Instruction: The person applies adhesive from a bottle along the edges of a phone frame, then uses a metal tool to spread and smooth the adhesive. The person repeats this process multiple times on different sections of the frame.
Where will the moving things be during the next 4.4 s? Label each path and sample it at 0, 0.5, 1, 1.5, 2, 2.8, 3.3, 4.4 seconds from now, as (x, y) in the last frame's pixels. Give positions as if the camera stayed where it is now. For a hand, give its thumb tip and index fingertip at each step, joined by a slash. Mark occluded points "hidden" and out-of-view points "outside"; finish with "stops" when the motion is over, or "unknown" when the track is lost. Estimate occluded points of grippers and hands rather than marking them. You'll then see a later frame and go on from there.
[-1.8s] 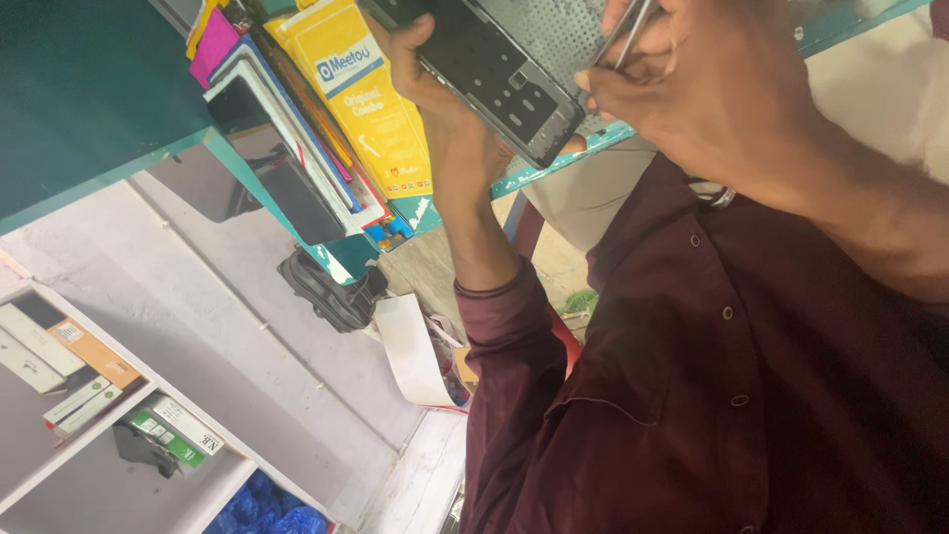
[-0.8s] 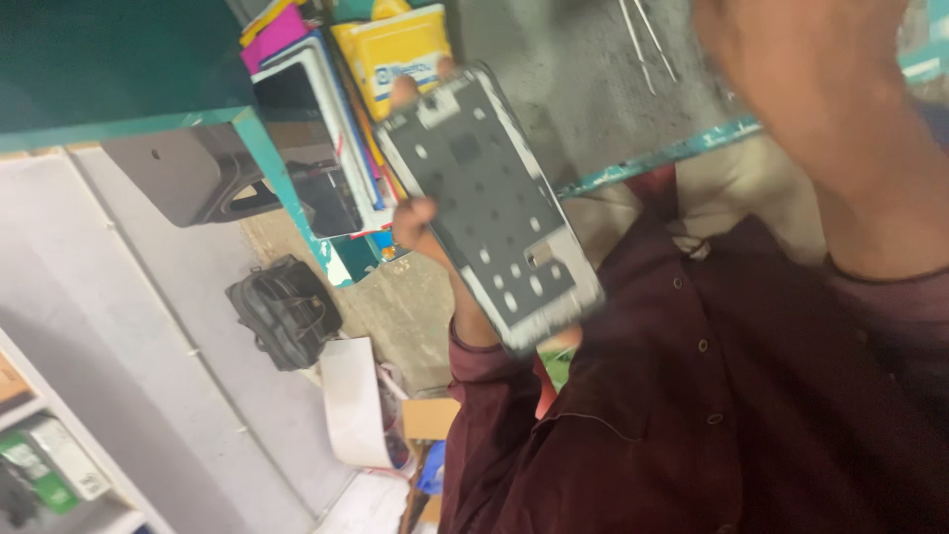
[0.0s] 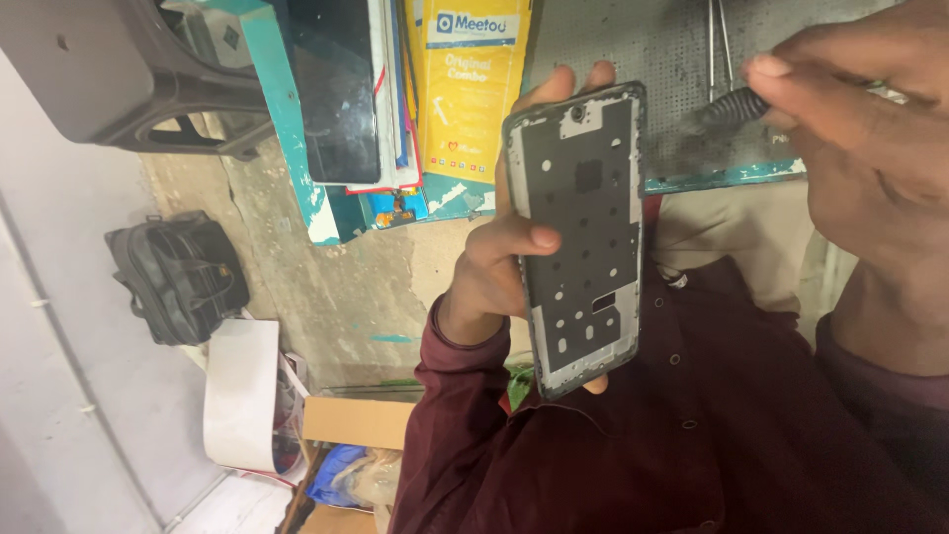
black and silver phone frame: (578, 237) (568, 248) (574, 229) (541, 193) (524, 181) (499, 191) (513, 221) (578, 275)
green-handled brush with black head: (730, 110) (659, 201) (662, 139) (659, 209) (674, 248) (644, 253) (620, 204) (736, 220)
left hand: (608, 362)/(549, 235) (593, 359)/(535, 261) (621, 352)/(551, 226) (615, 312)/(514, 184) (610, 290)/(478, 177) (591, 250)/(478, 207) (479, 232)/(449, 124) (591, 330)/(536, 228)
right hand: (777, 96)/(759, 97) (723, 187)/(675, 189) (740, 154)/(716, 161) (718, 201)/(686, 206) (725, 233)/(697, 240) (708, 239)/(651, 247) (657, 174)/(609, 187) (730, 234)/(706, 199)

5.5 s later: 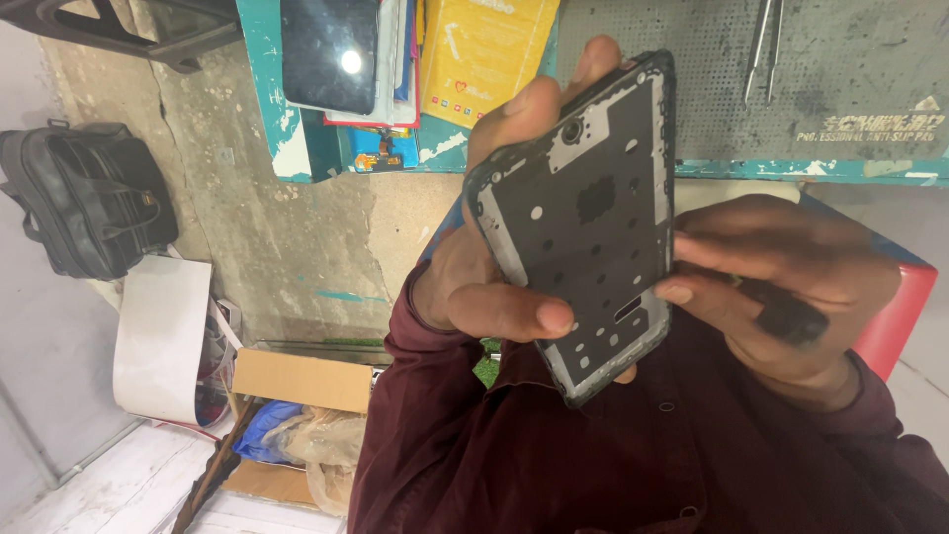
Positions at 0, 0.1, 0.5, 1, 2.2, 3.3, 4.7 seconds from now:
black and silver phone frame: (586, 230) (582, 226) (585, 220) (593, 218) (596, 272) (557, 240) (547, 195)
green-handled brush with black head: (778, 309) (764, 326) (758, 326) (783, 318) (779, 100) (727, 145) (656, 337)
left hand: (559, 308)/(539, 85) (558, 302)/(537, 83) (558, 299)/(542, 73) (573, 295)/(564, 70) (582, 397)/(526, 317) (504, 283)/(516, 72) (476, 172)/(522, 15)
right hand: (661, 282)/(683, 241) (657, 279)/(677, 240) (657, 281)/(681, 233) (660, 276)/(688, 226) (774, 118)/(795, 63) (720, 142)/(731, 130) (669, 314)/(665, 313)

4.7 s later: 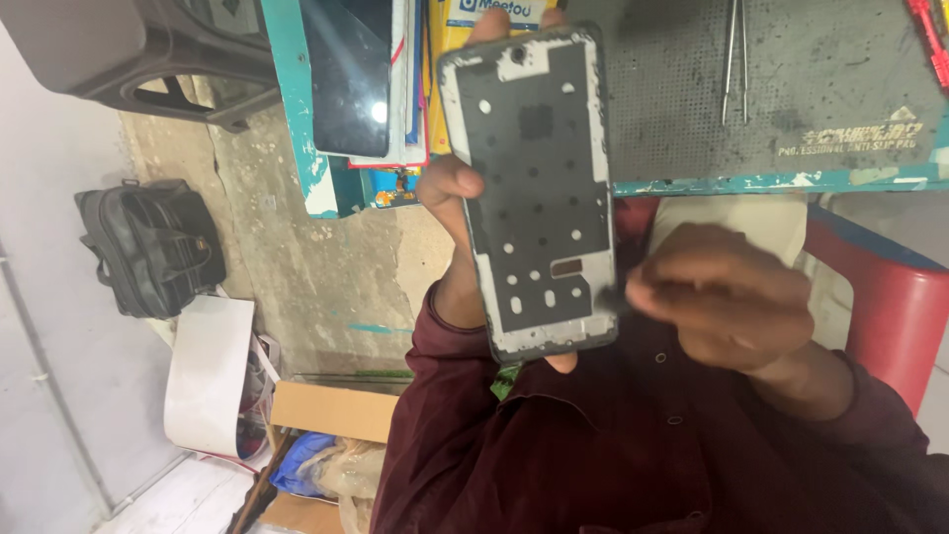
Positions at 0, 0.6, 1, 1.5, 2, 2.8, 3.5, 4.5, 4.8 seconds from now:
black and silver phone frame: (534, 196) (495, 155) (494, 166) (519, 222) (529, 231) (518, 258) (521, 266) stops
green-handled brush with black head: (618, 297) (631, 276) (808, 30) stops
dark bottle with white and yellow label: hidden hidden hidden hidden hidden hidden (848, 54) (846, 70) (848, 76)
left hand: (470, 179)/(500, 49) (441, 162)/(412, 95) (439, 212)/(342, 93) (474, 262)/(326, 195) (490, 273)/(338, 223) (573, 364)/(375, 345) (579, 361)/(390, 356) (529, 390)/(376, 377) (534, 383)/(383, 370)
right hand: (646, 291)/(641, 289) (685, 245)/(676, 243) (716, 93)/(803, 10) (632, 283)/(825, 91) (659, 256)/(822, 57) outside (786, 96)/(836, 52) (776, 112)/(818, 87) (787, 120)/(838, 75)

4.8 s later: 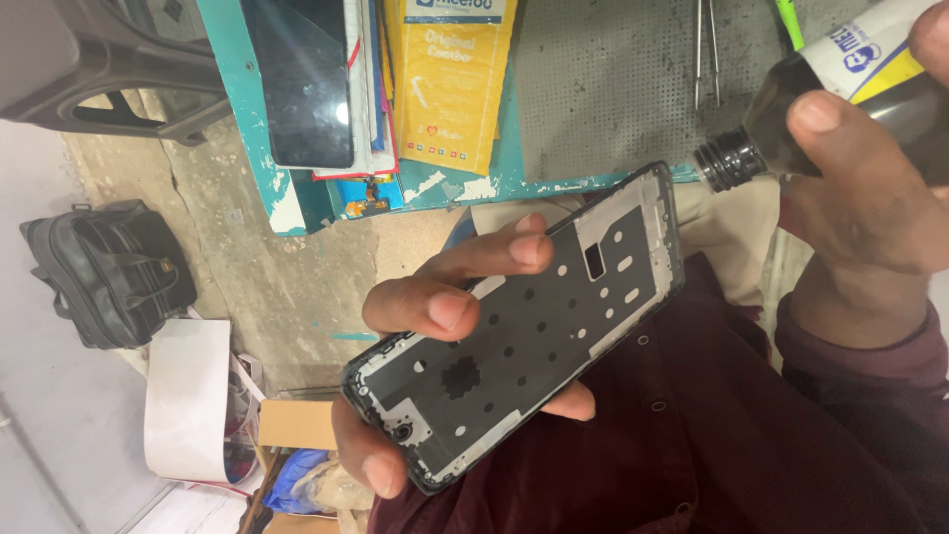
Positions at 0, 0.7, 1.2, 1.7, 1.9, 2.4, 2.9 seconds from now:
dark bottle with white and yellow label: (845, 86) (853, 92) (858, 92) (856, 102) (854, 108) (854, 129) (854, 136)
left hand: (540, 455)/(372, 476) (596, 422)/(385, 480) (600, 421)/(389, 475) (535, 458)/(375, 483) (472, 476)/(371, 481) (596, 429)/(380, 483) (591, 422)/(373, 480)
right hand: (777, 127)/(839, 90) (800, 132)/(826, 104) (800, 128)/(811, 126) (804, 136)/(841, 72) (790, 136)/(816, 121) (782, 151)/(782, 169) (771, 166)/(771, 186)

